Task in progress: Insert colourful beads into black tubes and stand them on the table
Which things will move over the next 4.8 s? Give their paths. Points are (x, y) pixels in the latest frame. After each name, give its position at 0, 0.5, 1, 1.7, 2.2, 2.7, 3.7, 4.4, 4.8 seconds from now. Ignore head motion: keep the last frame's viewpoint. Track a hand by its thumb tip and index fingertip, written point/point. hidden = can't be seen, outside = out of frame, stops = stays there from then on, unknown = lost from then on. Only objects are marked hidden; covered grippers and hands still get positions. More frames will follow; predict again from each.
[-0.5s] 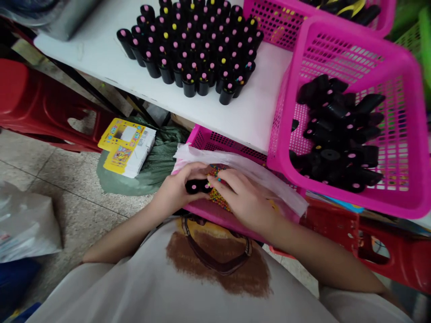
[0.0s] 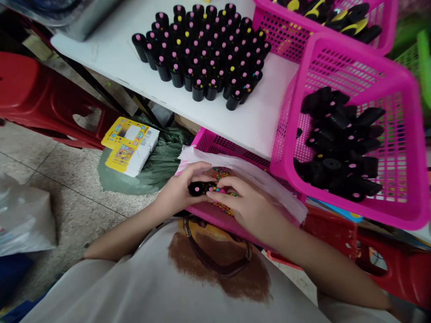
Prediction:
black tube with pink tip: (209, 188) (219, 114) (225, 106) stops
black tube with pink tip: (196, 188) (208, 116) (199, 130) (199, 191) (202, 189) (207, 188) (213, 104) stops
black tube with pink tip: hidden hidden hidden hidden hidden hidden hidden (244, 172) (208, 192)
left hand: (214, 197)/(209, 168) (222, 128)/(220, 102) (220, 139)/(205, 107) (203, 202)/(206, 189) (209, 198)/(215, 186) (212, 198)/(217, 185) (302, 127)/(315, 121) (252, 190)/(254, 168) (212, 200)/(217, 189)
right hand: (223, 195)/(208, 195) (236, 198)/(215, 199) (222, 195)/(214, 197) (213, 192)/(204, 187) (213, 189)/(207, 191) (235, 194)/(212, 197) (209, 197)/(205, 199) (212, 193)/(204, 190) (222, 194)/(210, 195)

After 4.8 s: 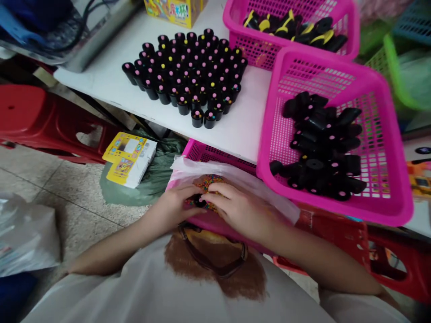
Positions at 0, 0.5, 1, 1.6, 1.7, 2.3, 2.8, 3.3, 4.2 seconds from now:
black tube with pink tip: (199, 200) (195, 196) (182, 114) (185, 115) stops
black tube with pink tip: hidden hidden hidden hidden hidden (222, 169) (195, 197) (199, 197) (202, 200)
left hand: (204, 207)/(207, 196) (199, 203)/(200, 189) (186, 126)/(176, 97) (284, 149)/(281, 150) (290, 164)/(287, 153) (230, 186)/(222, 161) (195, 204)/(206, 192) (203, 205)/(212, 192) (206, 208)/(216, 191)
right hand: (211, 201)/(199, 202) (216, 204)/(202, 207) (216, 198)/(210, 199) (196, 199)/(189, 199) (196, 200)/(187, 199) (198, 199)/(189, 199) (218, 195)/(202, 193) (214, 204)/(194, 204) (219, 205)/(201, 210)

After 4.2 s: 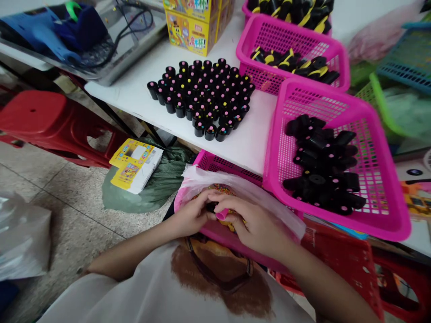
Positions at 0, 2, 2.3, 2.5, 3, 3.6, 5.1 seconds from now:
black tube with pink tip: (212, 207) (158, 103) stops
black tube with yellow tip: hidden (310, 165) (199, 200) (190, 205) (208, 202) (204, 205) (228, 134)
left hand: (215, 216)/(225, 199) (298, 177)/(342, 160) (198, 212)/(205, 186) (197, 215)/(193, 188) (207, 210)/(213, 196) (210, 212)/(217, 199) unknown
right hand: (230, 213)/(213, 217) (205, 207)/(192, 203) (204, 204)/(195, 202) (214, 205)/(205, 200) (227, 200)/(204, 197) (220, 201)/(198, 202) outside

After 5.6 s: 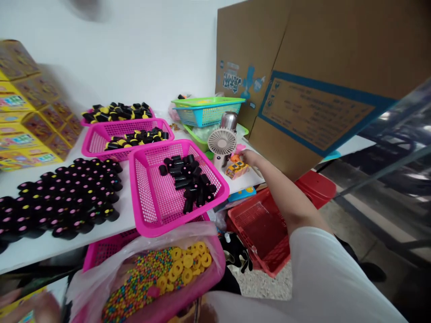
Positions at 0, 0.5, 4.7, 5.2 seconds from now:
right hand: (237, 160)/(237, 156) (250, 169)/(252, 157) unknown

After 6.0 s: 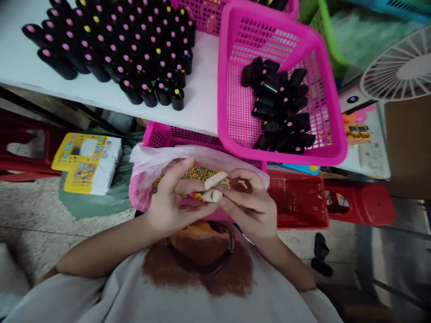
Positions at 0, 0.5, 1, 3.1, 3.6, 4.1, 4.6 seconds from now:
left hand: (219, 206)/(195, 158) (214, 204)/(209, 164) (213, 204)/(206, 164) unknown
right hand: (221, 197)/(214, 191) (218, 199)/(215, 185) (224, 197)/(217, 191) (384, 120)/(388, 120) (247, 223)/(244, 235) (216, 197)/(199, 202) (191, 191)/(186, 195)

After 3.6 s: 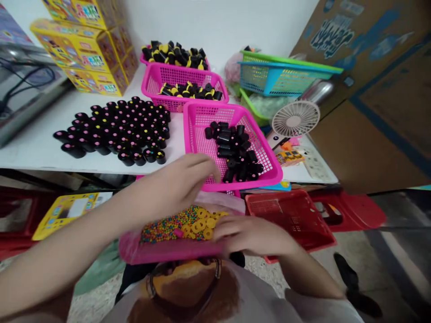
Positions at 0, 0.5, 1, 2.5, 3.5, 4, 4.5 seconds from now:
black tube with pink tip: hidden hidden (147, 215) (158, 234) (149, 160) hidden hidden
left hand: (205, 181)/(215, 189) (229, 163)/(239, 150) (148, 226)/(146, 215) (160, 239)/(158, 228) (159, 168)/(154, 159) (191, 151)/(194, 151) (226, 165)/(236, 166)
right hand: (225, 248)/(227, 261) (203, 231)/(188, 240) (182, 230)/(178, 236) (165, 225)/(154, 227) (186, 217)/(182, 222) (167, 230)/(164, 237) (164, 231)/(158, 234)

